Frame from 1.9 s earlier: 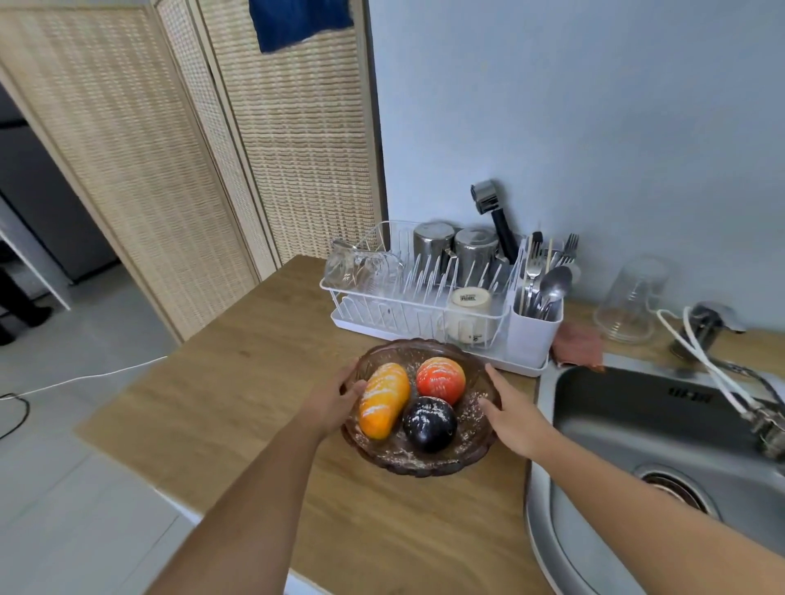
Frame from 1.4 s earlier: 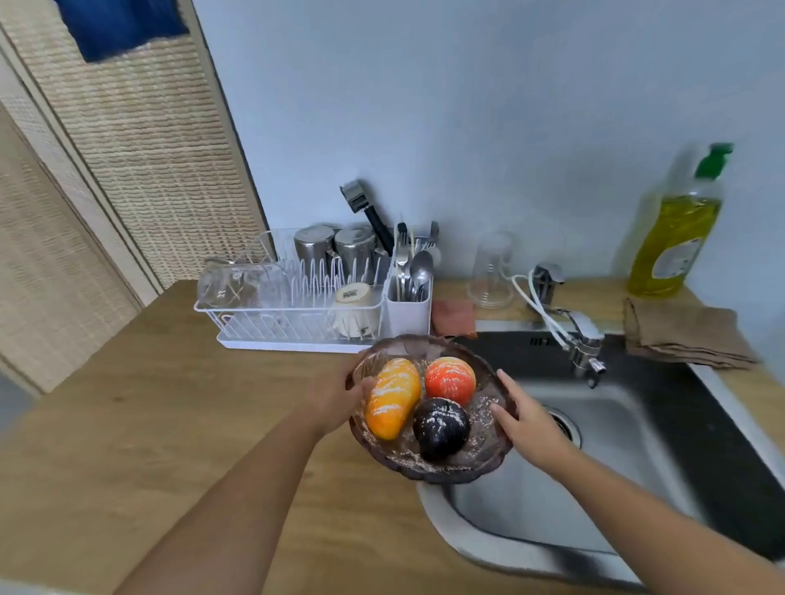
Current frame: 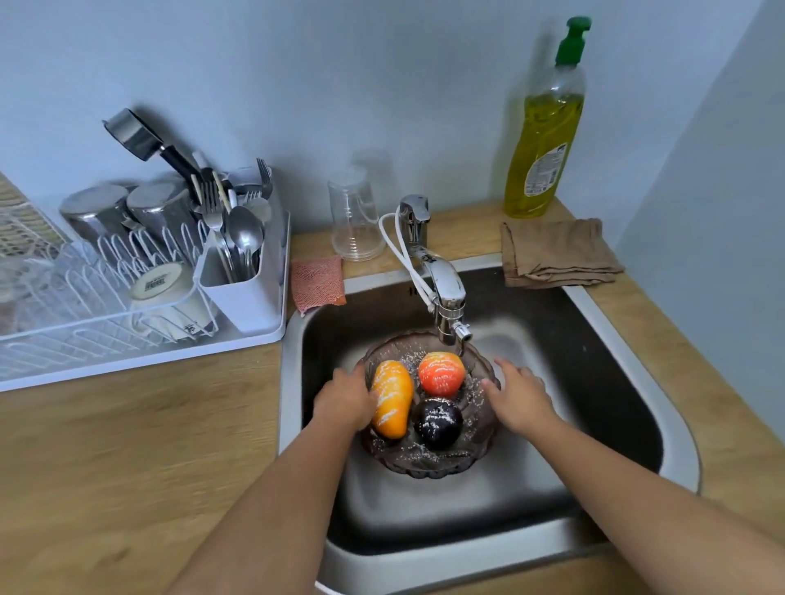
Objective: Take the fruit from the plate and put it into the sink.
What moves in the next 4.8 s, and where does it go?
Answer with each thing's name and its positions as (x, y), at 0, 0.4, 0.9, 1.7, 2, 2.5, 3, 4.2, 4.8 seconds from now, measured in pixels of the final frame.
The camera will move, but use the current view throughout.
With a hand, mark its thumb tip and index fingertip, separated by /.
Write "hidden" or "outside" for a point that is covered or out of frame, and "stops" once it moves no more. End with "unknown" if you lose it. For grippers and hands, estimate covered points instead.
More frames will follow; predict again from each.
yellow mango: (391, 397) (394, 409) (394, 409) (394, 409) (394, 409) (394, 409) (394, 399) (551, 404) (553, 403)
red apple: (442, 374) (441, 373) (444, 372) (491, 324) (490, 328) stops
dark purple plum: (437, 422) (438, 421) (444, 420) (522, 350) stops
left hand: (376, 387)/(360, 359) (427, 383)/(426, 343) (439, 386)/(439, 348) (491, 339)/(482, 307) (489, 340)/(482, 303) (423, 353)/(416, 327) (394, 408)/(378, 363) (549, 414)/(538, 371) (534, 393)/(520, 356)
right hand: (484, 377)/(495, 355) (428, 426)/(451, 386) (431, 431)/(453, 393) (509, 360)/(542, 333) (510, 360)/(544, 331) (451, 379)/(460, 346) (402, 428)/(410, 372) (561, 409)/(571, 392) (578, 391)/(570, 352)

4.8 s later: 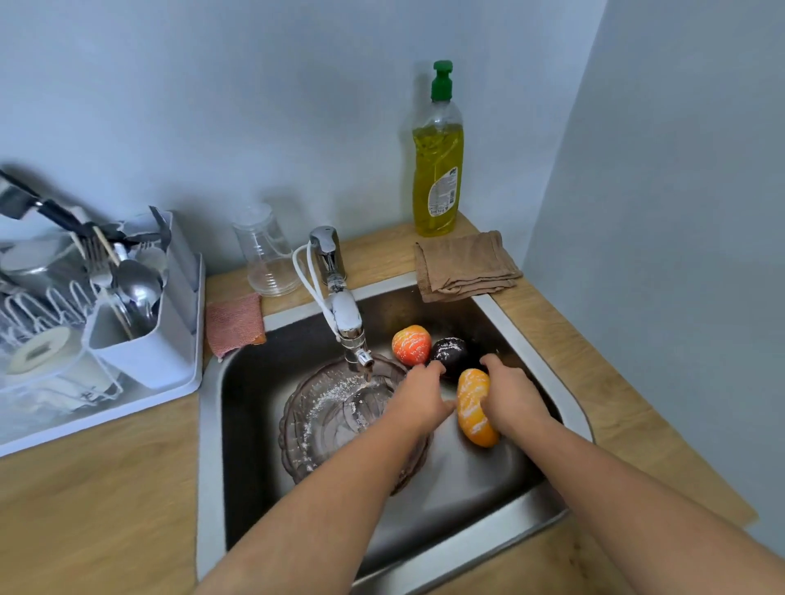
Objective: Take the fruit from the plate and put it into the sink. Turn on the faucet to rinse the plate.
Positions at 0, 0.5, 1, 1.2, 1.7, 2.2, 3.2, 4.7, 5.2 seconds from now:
brown scalloped glass plate: (351, 421) (351, 421) (351, 421) (351, 421) (351, 421) (353, 431) (335, 443) (300, 453) (297, 435)
left hand: (456, 401)/(442, 367) (310, 290)/(310, 289) (340, 284)/(361, 283) (339, 284)/(361, 282) (334, 283)/(350, 271) (343, 452)/(307, 427) (275, 447)/(286, 393) (240, 432)/(263, 366) (243, 426)/(255, 364)
right hand: (494, 393)/(485, 357) (360, 269)/(359, 241) (335, 251)/(340, 249) (331, 240)/(338, 241) (344, 233)/(340, 218) (396, 427)/(407, 383) (374, 495)/(387, 486) (335, 418)/(318, 375) (351, 443)/(345, 404)

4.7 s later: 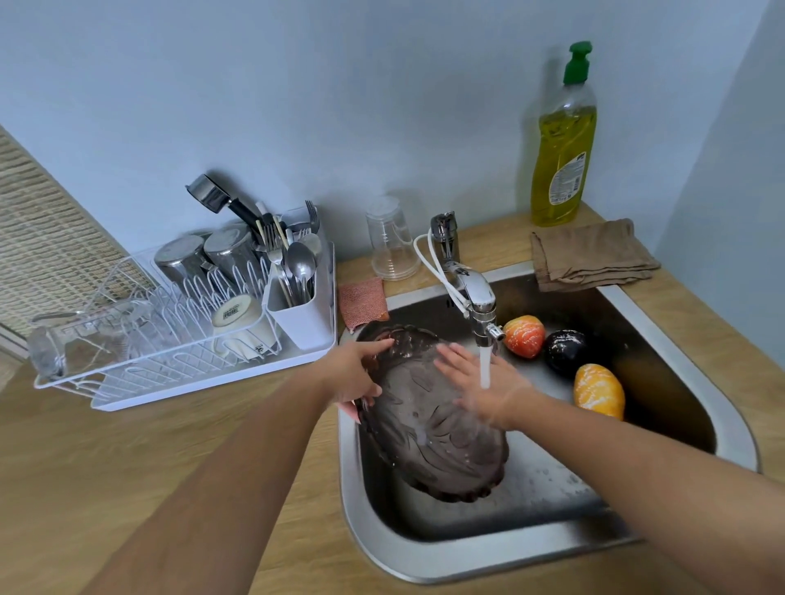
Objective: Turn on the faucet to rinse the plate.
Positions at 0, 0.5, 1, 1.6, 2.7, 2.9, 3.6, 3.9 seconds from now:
brown scalloped glass plate: (429, 413) (425, 398) (414, 387) (450, 423) (454, 436) (461, 437) (416, 387) (416, 365)
left hand: (377, 390)/(393, 337) (378, 386)/(385, 335) (371, 381)/(374, 328) (401, 411)/(403, 363) (404, 424)/(406, 376) (407, 423)/(410, 375) (371, 373)/(383, 311) (375, 366)/(384, 300)
right hand: (451, 393)/(435, 352) (466, 418)/(458, 383) (463, 433)/(463, 397) (434, 383)/(442, 338) (439, 429)/(431, 394) (432, 410)/(429, 369) (475, 426)/(450, 396) (459, 466)/(422, 424)

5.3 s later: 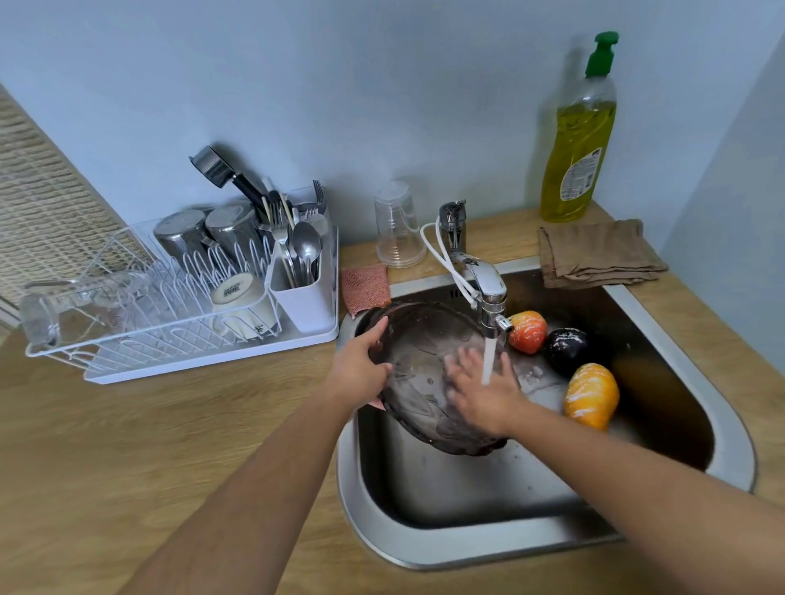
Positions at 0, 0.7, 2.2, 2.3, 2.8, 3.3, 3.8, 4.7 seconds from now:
brown scalloped glass plate: (430, 379) (425, 385) (429, 388) (445, 395) (477, 393) (490, 366) (493, 397) (499, 364)
left hand: (386, 365)/(386, 313) (373, 374)/(372, 325) (376, 371)/(382, 321) (384, 380)/(388, 329) (422, 397)/(417, 348) (548, 411)/(538, 377) (504, 405)/(479, 367) (490, 443)/(505, 405)
right hand: (447, 392)/(447, 351) (443, 429)/(429, 385) (468, 414)/(462, 377) (483, 389)/(477, 347) (541, 367)/(521, 326) (565, 346)/(544, 300) (572, 359)/(542, 319) (580, 346)/(546, 306)

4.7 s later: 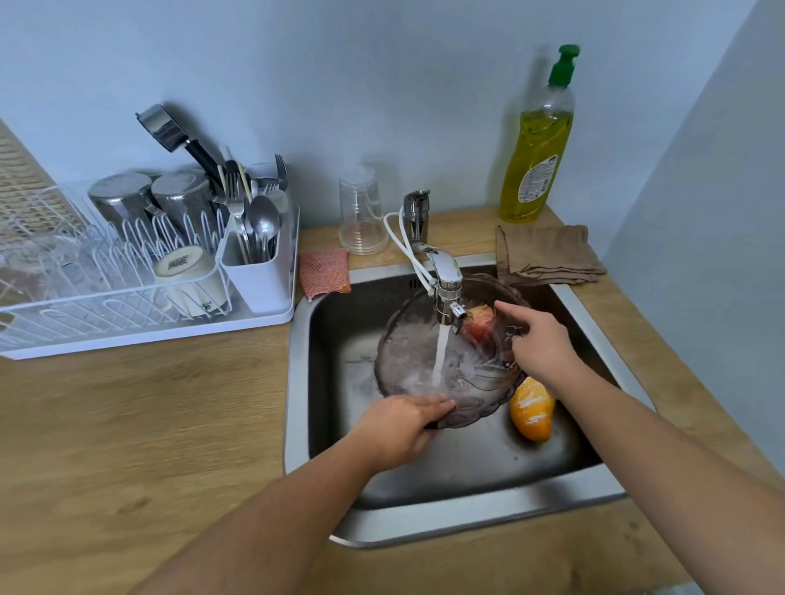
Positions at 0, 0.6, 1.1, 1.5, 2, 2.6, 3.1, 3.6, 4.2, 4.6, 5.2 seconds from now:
brown scalloped glass plate: (451, 352) (442, 368) (475, 380) (463, 389) (462, 406) (460, 414) (454, 378) (477, 354) (455, 393) (452, 380) (464, 370)
left hand: (437, 427)/(454, 391) (513, 370)/(493, 326) (429, 371)/(412, 326) (465, 365)/(463, 325) (456, 345)/(433, 311) (468, 353)/(435, 326) (453, 375)/(433, 336) (464, 426)/(465, 394) (420, 332)/(396, 312) (424, 359)/(416, 315) (423, 395)/(420, 352)
right hand: (525, 337)/(498, 298) (524, 354)/(499, 312) (538, 348)/(512, 309) (532, 354)/(504, 311) (524, 371)/(498, 326) (523, 375)/(497, 329) (516, 359)/(489, 312) (544, 341)/(517, 289) (528, 367)/(499, 316) (522, 360)/(494, 308) (529, 355)/(505, 306)

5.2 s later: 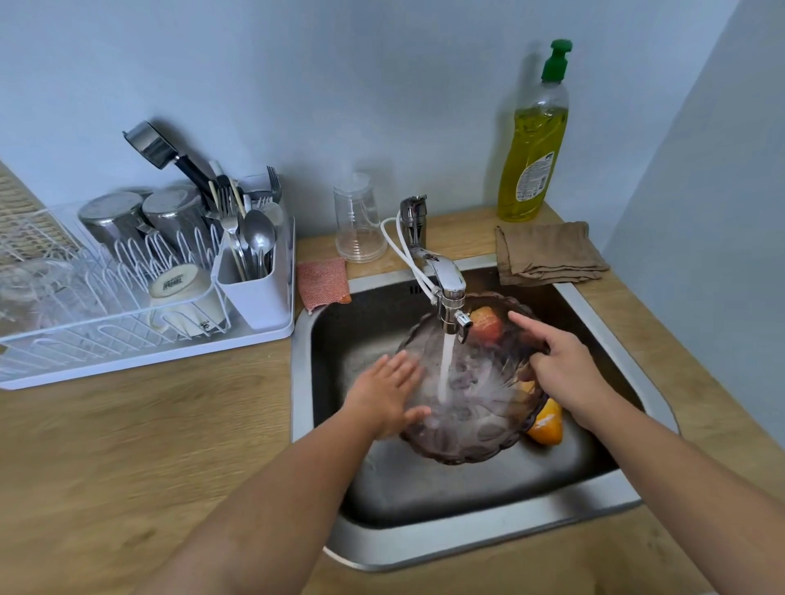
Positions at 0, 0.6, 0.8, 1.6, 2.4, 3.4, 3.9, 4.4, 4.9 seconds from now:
brown scalloped glass plate: (471, 378) (476, 357) (450, 360) (399, 370) (344, 351) (352, 346) (327, 346) (334, 344) (273, 369)
left hand: (430, 405)/(424, 359) (433, 400)/(428, 372) (414, 374)/(390, 342) (360, 387)/(346, 321) (288, 343)/(329, 256) (306, 338)/(358, 237) (279, 346)/(334, 235) (289, 345)/(350, 233) (193, 420)/(161, 307)
right hand: (537, 359)/(510, 310) (548, 354)/(531, 303) (515, 370)/(510, 321) (416, 430)/(466, 374) (348, 435)/(409, 379) (341, 426)/(391, 389) (315, 439)/(373, 382) (313, 437)/(372, 381) (332, 411)/(381, 331)

